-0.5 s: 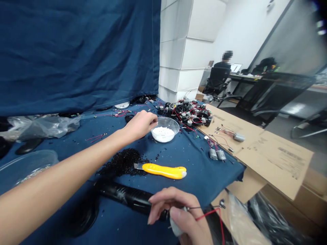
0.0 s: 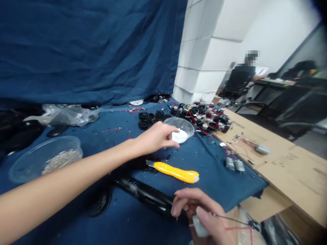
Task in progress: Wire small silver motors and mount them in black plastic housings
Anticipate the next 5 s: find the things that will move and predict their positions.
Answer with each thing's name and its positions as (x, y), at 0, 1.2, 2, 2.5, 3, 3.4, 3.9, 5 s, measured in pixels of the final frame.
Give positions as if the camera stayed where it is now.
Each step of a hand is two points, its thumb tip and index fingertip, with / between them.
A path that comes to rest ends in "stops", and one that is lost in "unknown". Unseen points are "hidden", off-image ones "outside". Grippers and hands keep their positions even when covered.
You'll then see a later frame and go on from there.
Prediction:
small silver motor with red and black wires: hidden (124, 215) (115, 234) (118, 229) (100, 233) outside outside outside
tiny white plastic gear: hidden (93, 216) hidden hidden outside outside outside hidden
left hand: (177, 147)/(178, 137) (93, 221)/(111, 210) outside/(111, 233) outside/(116, 215) outside outside outside (102, 240)/outside

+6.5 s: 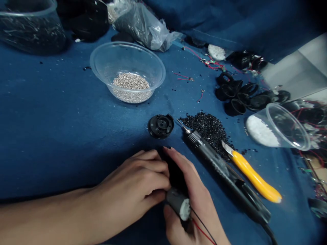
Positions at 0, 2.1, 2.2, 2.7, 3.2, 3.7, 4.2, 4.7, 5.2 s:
small silver motor with red and black wires: (178, 203) (194, 199) (197, 200) (187, 199) (183, 199) (184, 205) (186, 202) (185, 200) (180, 188)
left hand: (165, 189)/(164, 202) (173, 188)/(173, 194) (175, 191)/(174, 195) (170, 186)/(170, 195) (166, 187)/(168, 197) (166, 187)/(161, 198) (169, 189)/(160, 196) (163, 185)/(160, 195) (161, 187)/(161, 192)
right hand: (169, 201)/(171, 154) (197, 199)/(177, 154) (203, 201)/(179, 155) (173, 200)/(178, 156) (170, 200)/(174, 155) (167, 188)/(168, 160) (168, 186)/(168, 156) (165, 183)/(167, 156) (168, 191)/(174, 161)

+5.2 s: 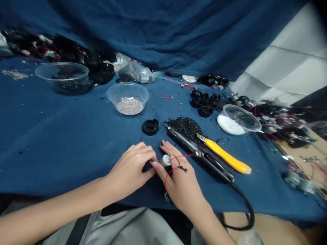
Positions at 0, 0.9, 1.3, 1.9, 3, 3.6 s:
small silver motor with red and black wires: (166, 161) (157, 162) (159, 159) (159, 159) (159, 160) (157, 165)
yellow utility knife: (226, 155) (226, 155) (226, 155) (226, 155) (226, 155) (235, 162)
left hand: (153, 165)/(154, 167) (149, 167)/(153, 156) (149, 165)/(153, 156) (150, 164)/(154, 151) (155, 164)/(156, 158) (167, 155)/(171, 165)
right hand: (156, 161)/(161, 146) (158, 158)/(163, 139) (158, 159)/(160, 144) (158, 158)/(160, 141) (161, 158)/(162, 150) (204, 147)/(202, 133)

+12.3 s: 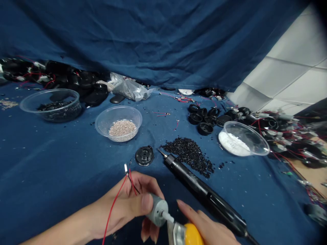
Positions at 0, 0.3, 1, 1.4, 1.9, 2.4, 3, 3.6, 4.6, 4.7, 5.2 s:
small silver motor with red and black wires: (156, 210) (151, 201) (159, 195) (164, 201) (159, 201) (146, 207) (136, 146) (141, 155) (130, 151) (130, 149) (136, 160)
round black plastic housing: (145, 155) (145, 155) (145, 155) (145, 155) (145, 155) (145, 155) (143, 159) (157, 157) (147, 151) (148, 150) (153, 159)
yellow utility knife: hidden (240, 194) (243, 187) stops
left hand: (156, 201)/(166, 207) (159, 221)/(160, 197) (153, 198)/(162, 195) (150, 197)/(162, 190) (150, 196)/(151, 195) (138, 206)/(137, 207) (144, 151)/(133, 155) (147, 159)/(152, 145) (137, 147)/(146, 145) (138, 148)/(145, 146) (140, 158)/(145, 151)

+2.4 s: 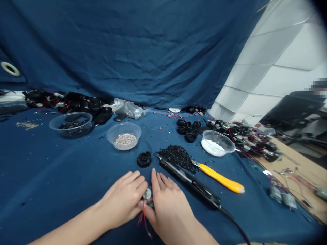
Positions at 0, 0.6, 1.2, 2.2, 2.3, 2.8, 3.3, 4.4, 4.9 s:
small silver motor with red and black wires: (148, 195) (138, 150) (142, 154) (136, 150) (136, 148) (140, 156) (151, 162) (148, 160) hidden
round black plastic housing: (144, 159) (142, 158) (152, 156) (144, 156) (144, 154) (149, 161) (164, 165) (158, 165) hidden
left hand: (141, 194)/(141, 195) (144, 153)/(136, 157) (147, 156)/(150, 147) (141, 147)/(146, 147) (141, 147)/(145, 147) (143, 152)/(145, 151) (153, 164)/(155, 156) (150, 160)/(149, 162) unknown
right hand: (146, 204)/(153, 171) (140, 167)/(148, 141) (153, 162)/(157, 139) (194, 136)/(160, 129) (194, 136)/(160, 130) (171, 143)/(163, 132) (165, 148)/(157, 139) (182, 139)/(162, 133) (176, 141)/(152, 139)

